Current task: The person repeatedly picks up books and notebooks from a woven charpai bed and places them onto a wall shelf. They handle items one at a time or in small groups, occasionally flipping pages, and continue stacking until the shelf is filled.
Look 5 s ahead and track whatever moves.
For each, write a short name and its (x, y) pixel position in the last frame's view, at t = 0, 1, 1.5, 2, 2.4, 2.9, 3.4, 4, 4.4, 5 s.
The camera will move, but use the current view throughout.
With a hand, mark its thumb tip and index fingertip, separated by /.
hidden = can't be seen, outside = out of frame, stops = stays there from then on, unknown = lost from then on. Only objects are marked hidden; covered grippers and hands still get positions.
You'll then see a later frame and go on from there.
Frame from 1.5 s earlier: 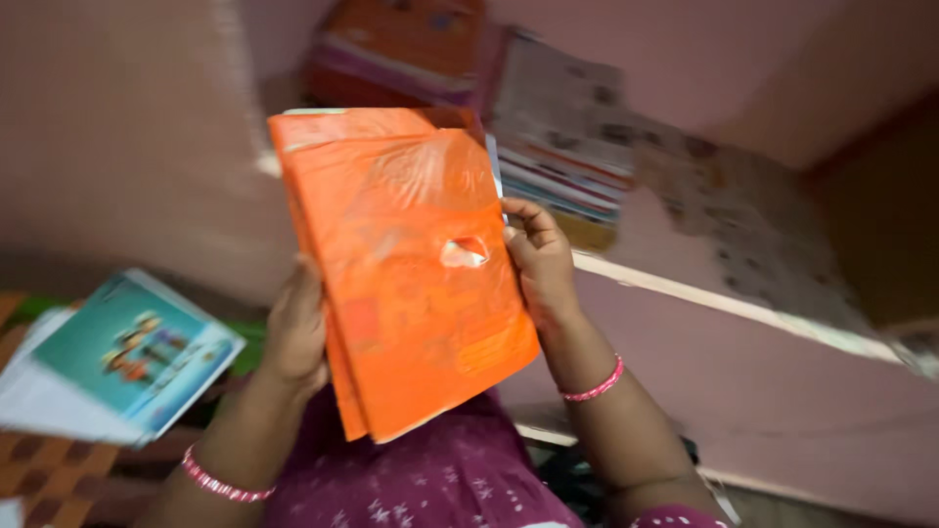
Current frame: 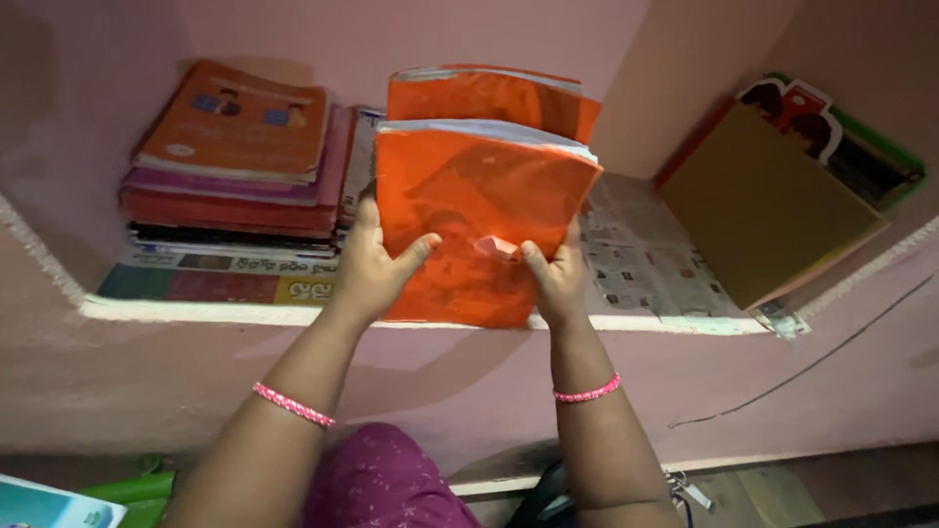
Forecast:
orange-covered book bundle: (477, 205) (506, 99) (450, 195) (471, 118) (440, 93) (408, 136) (406, 144) (367, 149) stops
teal cartoon notebook bundle: (51, 509) (51, 509) (51, 509) (51, 509) (51, 509) (51, 509) (51, 509) (51, 509) (51, 509) outside
left hand: (436, 238)/(406, 192) (348, 214)/(332, 189) (368, 226)/(347, 202) (331, 202)/(300, 161) (351, 230)/(336, 186) (355, 239)/(344, 184) (355, 242)/(330, 177) (343, 223)/(285, 165) (329, 205)/(301, 158) (46, 484)/(12, 491)
right hand: (526, 242)/(554, 195) (544, 144)/(570, 108) (476, 240)/(486, 215) (522, 166)/(546, 142) (489, 105)/(482, 85) (458, 136)/(486, 120) (480, 149)/(460, 158) (390, 187)/(384, 148) (393, 189)/(381, 165) (204, 322)/(167, 312)

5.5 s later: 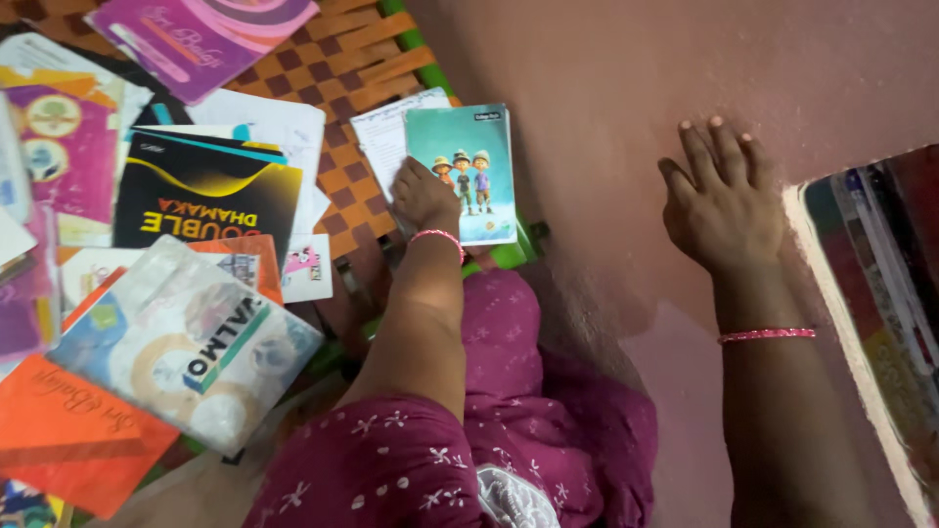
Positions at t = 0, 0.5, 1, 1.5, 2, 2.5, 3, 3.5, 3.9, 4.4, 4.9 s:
teal cartoon notebook bundle: (458, 173) (442, 172) (431, 174) (603, 204) outside outside outside outside outside outside outside
left hand: (437, 176)/(402, 155) (426, 170)/(408, 157) (406, 178)/(386, 161) (536, 186)/(534, 158) outside outside outside outside (862, 238)/(902, 202) (855, 251)/(898, 212) (863, 252)/(906, 211)
right hand: (676, 185)/(670, 167) (675, 188)/(670, 165) (687, 193)/(681, 161) (687, 255)/(745, 181) outside outside outside outside outside outside outside

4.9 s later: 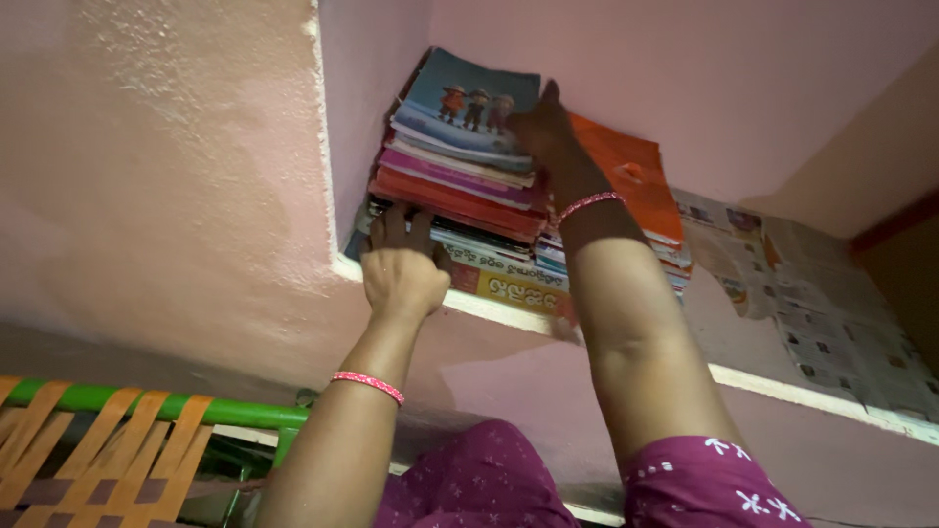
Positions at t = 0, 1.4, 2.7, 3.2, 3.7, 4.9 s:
teal cartoon notebook bundle: (469, 109) (468, 104) (457, 105) (451, 104) (463, 103) (463, 103)
left hand: (439, 249)/(426, 210) (437, 249)/(423, 208) (432, 245)/(423, 208) (430, 249)/(419, 209) (434, 248)/(423, 210) (577, 222)/(559, 164)
right hand: (506, 117)/(532, 94) (441, 153)/(425, 105) (495, 119)/(511, 107) (510, 82)/(520, 91) (585, 68)/(570, 80) (667, 191)/(668, 171)

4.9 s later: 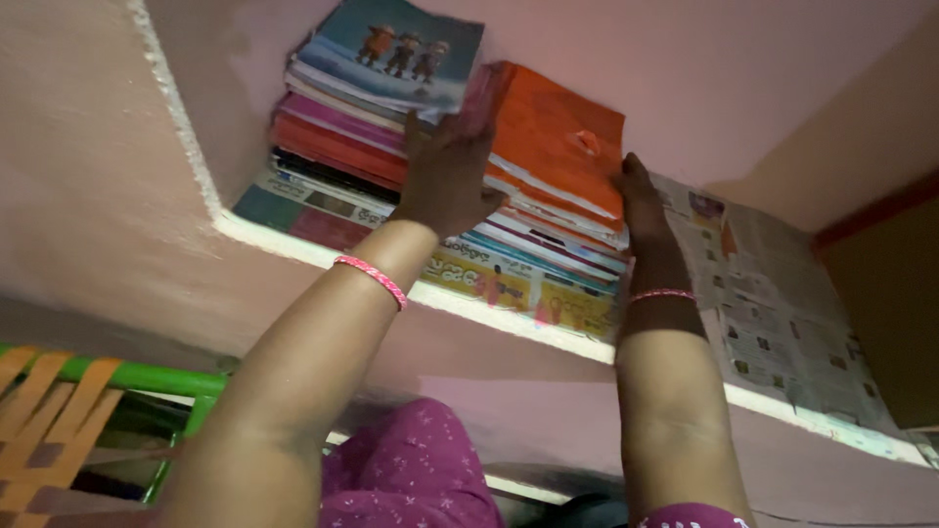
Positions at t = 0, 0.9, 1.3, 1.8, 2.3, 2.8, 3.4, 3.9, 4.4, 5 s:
left hand: (501, 199)/(485, 134) (485, 162)/(480, 118) (466, 155)/(457, 144) (456, 149)/(455, 147) (479, 168)/(471, 149) (478, 162)/(471, 133) (414, 130)/(422, 98) (473, 155)/(450, 121) (432, 76)/(394, 66) (345, 163)/(340, 145)
right hand: (617, 175)/(622, 154) (609, 133)/(609, 124) (598, 145)/(580, 148) (604, 170)/(593, 163) (595, 147)/(598, 127) (588, 184)/(597, 133) (545, 199)/(550, 149) (512, 188)/(502, 150) (494, 203)/(471, 158) (482, 188)/(457, 160)

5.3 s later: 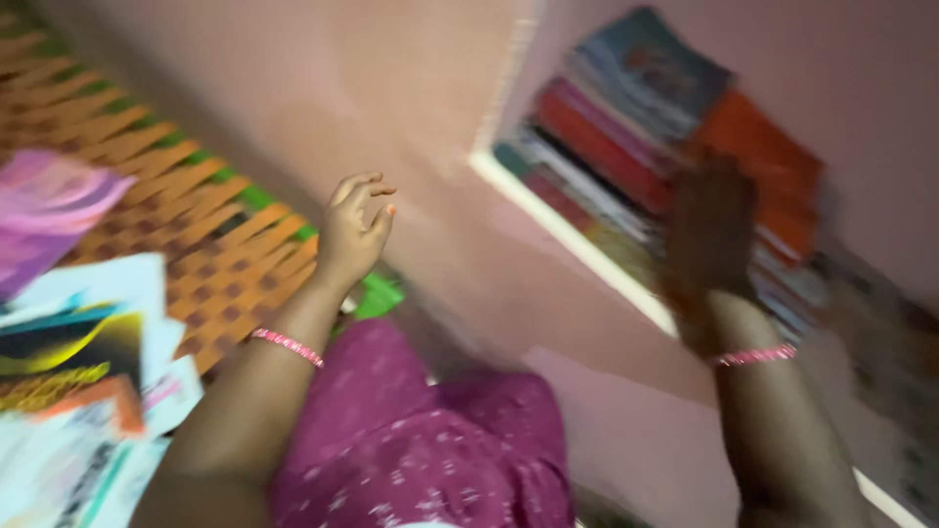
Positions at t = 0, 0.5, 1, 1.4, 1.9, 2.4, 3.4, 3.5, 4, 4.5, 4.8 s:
Valmo-covered book: (66, 477) (66, 477) (66, 477) (99, 426) (126, 337) (334, 181) (378, 198) (364, 196) (312, 191) (344, 173) (344, 178)
orange Sri Balaji notebook: hidden outside outside outside outside (210, 250) (220, 191) (223, 191) (132, 135) (286, 67) (281, 77)
left hand: (389, 208)/(388, 189) (205, 303)/(163, 283) (135, 328)/(78, 309) (34, 422)/outside (41, 306)/outside (126, 224)/(73, 205) (160, 202)/(156, 184) (155, 176)/(143, 154) (155, 174)/(155, 146) (17, 435)/outside (37, 384)/(37, 354)
right hand: (680, 214)/(675, 172) (428, 222)/(420, 178) (338, 270)/(315, 223) (281, 286)/(248, 245) (258, 304)/(231, 252) (361, 214)/(365, 189) (406, 223)/(404, 197) (397, 222)/(396, 197) (353, 214)/(358, 132) (382, 205)/(391, 187) (379, 207)/(380, 180)

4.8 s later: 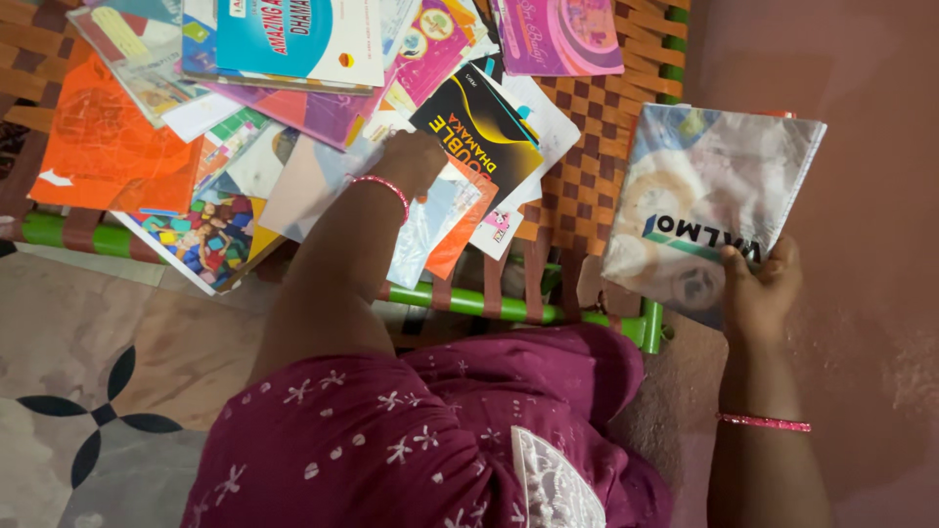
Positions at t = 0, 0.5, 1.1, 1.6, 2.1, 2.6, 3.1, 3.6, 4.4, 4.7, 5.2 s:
Valmo-covered book: (704, 208) (724, 192) (670, 218) (611, 246) (658, 183) (676, 224) (691, 235) (722, 235) (731, 235) (799, 250) (914, 431)
orange Sri Balaji notebook: (778, 114) (823, 105) (693, 135) (642, 190) (660, 115) (690, 155) (704, 162) (767, 158) (657, 164) (722, 179) (793, 320)
grey-blue geometric notebook: (359, 202) (446, 201) (508, 196) (594, 175) (643, 110) (662, 147) (675, 154) (715, 141) (758, 120) (876, 137) outside
white Sri Balaji notebook: (384, 129) (384, 129) (384, 129) (384, 129) (384, 129) (391, 190) (471, 213) (496, 191) (480, 171) (520, 153) outside
orange notebook with label: (461, 223) (461, 223) (461, 223) (461, 223) (461, 223) (461, 223) (526, 223) (554, 240) stops
left hand: (415, 194)/(426, 177) (457, 195)/(431, 149) (494, 169)/(489, 154) (612, 129)/(621, 110) (598, 80)/(607, 61) (426, 174)/(434, 168) (480, 169)/(497, 151) (450, 200)/(420, 178) (434, 162)/(420, 152) (477, 92)/(471, 82) outside
right hand: (725, 251)/(751, 233) (733, 240)/(767, 219) (701, 257)/(720, 229) (682, 259)/(704, 217) (721, 211)/(731, 194) (731, 256)/(741, 233) (739, 269)/(751, 249) (747, 275)/(768, 271) (753, 283)/(776, 266) (807, 312)/(837, 295) (938, 480)/outside

